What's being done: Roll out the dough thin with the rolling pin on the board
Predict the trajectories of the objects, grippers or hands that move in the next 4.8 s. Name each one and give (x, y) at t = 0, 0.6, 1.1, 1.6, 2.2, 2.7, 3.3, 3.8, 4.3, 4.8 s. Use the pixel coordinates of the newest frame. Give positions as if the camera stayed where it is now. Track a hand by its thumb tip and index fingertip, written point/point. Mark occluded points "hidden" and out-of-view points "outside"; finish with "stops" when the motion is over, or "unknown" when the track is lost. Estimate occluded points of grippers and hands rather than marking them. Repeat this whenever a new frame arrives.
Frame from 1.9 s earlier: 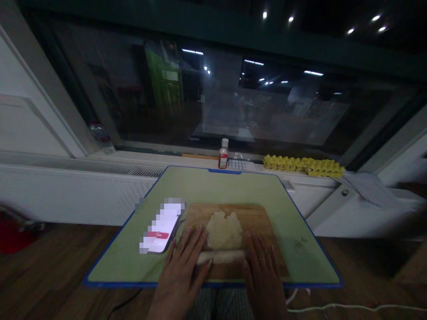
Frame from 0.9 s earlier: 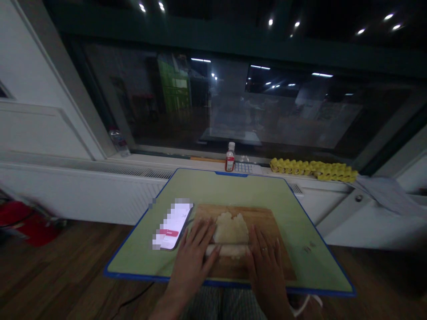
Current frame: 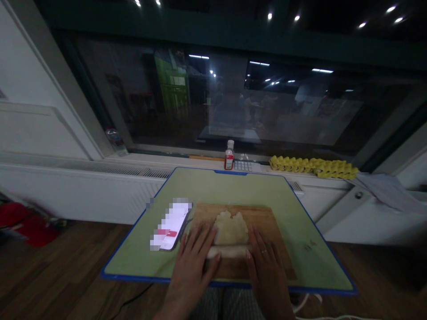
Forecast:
wooden rolling pin: (229, 252) (229, 244) (230, 252) (231, 254) (239, 256) (235, 246) (234, 239) (233, 242) (234, 252) (234, 244)
left hand: (215, 254)/(217, 229) (216, 240)/(218, 222) (220, 260)/(221, 235) (226, 262)/(232, 240) (232, 258)/(239, 244) (220, 241)/(226, 225) (224, 233)/(225, 222) (232, 250)/(224, 225) (228, 257)/(226, 233) (224, 238)/(224, 223)
right hand: (248, 255)/(250, 231) (246, 240)/(244, 223) (242, 260)/(247, 236) (234, 264)/(237, 241) (243, 261)/(241, 242) (247, 248)/(245, 230) (245, 229)/(241, 222) (244, 234)/(241, 225) (245, 247)/(238, 234) (242, 230)/(237, 221)

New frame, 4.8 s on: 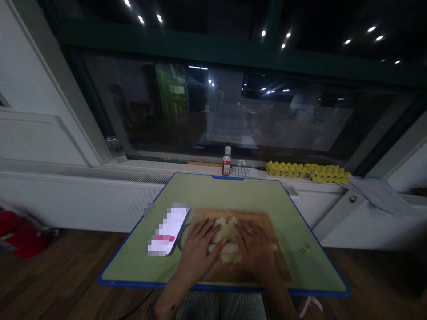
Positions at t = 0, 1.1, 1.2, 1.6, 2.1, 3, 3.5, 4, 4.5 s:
wooden rolling pin: (231, 248) (231, 258) (231, 256) (230, 249) (229, 245) (229, 228) (229, 224) (229, 223) (229, 228)
left hand: (221, 242)/(221, 227) (220, 257)/(221, 235) (220, 253)/(220, 232) (219, 242)/(219, 224) (219, 232)/(221, 220) (227, 213)/(228, 202) (226, 204)/(227, 196) (222, 200)/(222, 195) (223, 211)/(222, 202)
right hand: (239, 234)/(234, 226) (242, 249)/(237, 235) (242, 246)/(237, 234) (240, 235)/(235, 225) (236, 227)/(230, 220) (228, 206)/(226, 199) (230, 200)/(227, 195) (224, 205)/(226, 198) unknown

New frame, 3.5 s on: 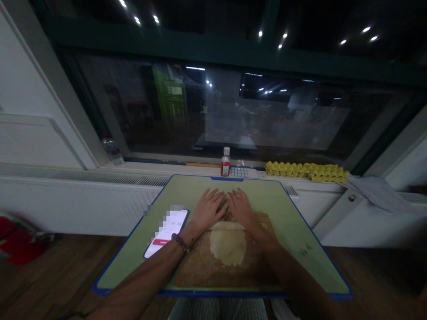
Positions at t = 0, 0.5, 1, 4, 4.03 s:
wooden rolling pin: (229, 226) (229, 225) (229, 230) (222, 264) (222, 265)
left hand: (226, 206)/(227, 198) (222, 202)/(222, 197) (223, 213)/(222, 204) (226, 292)/(228, 270) (226, 292)/(226, 272)

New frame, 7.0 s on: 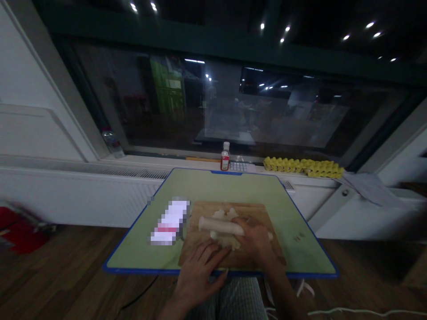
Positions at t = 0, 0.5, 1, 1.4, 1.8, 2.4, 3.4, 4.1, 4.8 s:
wooden rolling pin: (235, 228) (225, 239) (224, 235) (227, 237) stops
left hand: (222, 268)/(228, 248) (215, 251)/(224, 233) (221, 236)/(222, 220) (221, 240)/(220, 220) (220, 240)/(221, 221) (219, 236)/(222, 221) (219, 236)/(222, 224) stops
right hand: (238, 232)/(232, 224) (224, 241)/(217, 228) (220, 232)/(218, 216) (240, 227)/(238, 216) (241, 227)/(239, 217) (241, 231)/(236, 222) stops

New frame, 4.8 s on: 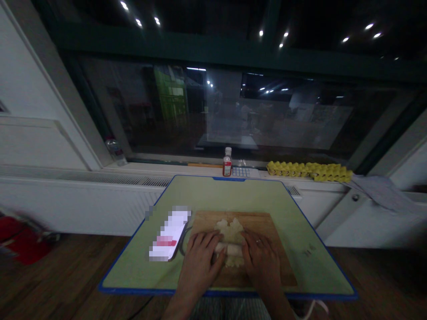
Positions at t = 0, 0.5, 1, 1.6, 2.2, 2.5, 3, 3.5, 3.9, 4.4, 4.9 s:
wooden rolling pin: (232, 250) (232, 250) (233, 250) (232, 249) (232, 249) (232, 250) (232, 250) (232, 248) (230, 240) (231, 224) (231, 225)
left hand: (222, 249)/(225, 238) (223, 250)/(225, 238) (222, 250)/(225, 238) (222, 250)/(225, 239) (222, 250)/(225, 239) (223, 250)/(225, 238) (222, 250)/(225, 239) (224, 249)/(224, 234) (229, 241)/(228, 219) (224, 211)/(221, 201) (225, 215)/(221, 204)
right hand: (247, 243)/(242, 234) (247, 242)/(242, 236) (247, 243)/(243, 235) (247, 243)/(243, 234) (247, 242)/(243, 235) (246, 242)/(242, 234) (246, 241)/(243, 233) (245, 237)/(245, 223) (241, 230)/(237, 219) (238, 206)/(236, 201) (239, 211)/(236, 205)

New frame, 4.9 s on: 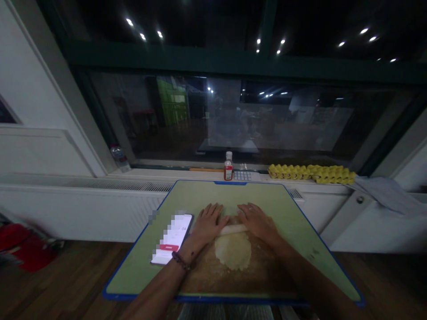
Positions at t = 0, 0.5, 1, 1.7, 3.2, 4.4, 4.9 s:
wooden rolling pin: (233, 229) (232, 227) (231, 220) (233, 235) (232, 219) stops
left hand: (227, 220)/(223, 208) (228, 213)/(225, 201) (224, 203)/(221, 197) (234, 231)/(229, 215) (226, 204)/(224, 201) (226, 204)/(222, 202) (226, 203)/(223, 198)
right hand: (241, 215)/(238, 209) (242, 212)/(239, 206) (241, 200)/(241, 197) (243, 224)/(238, 216) (239, 205)/(234, 201) unknown

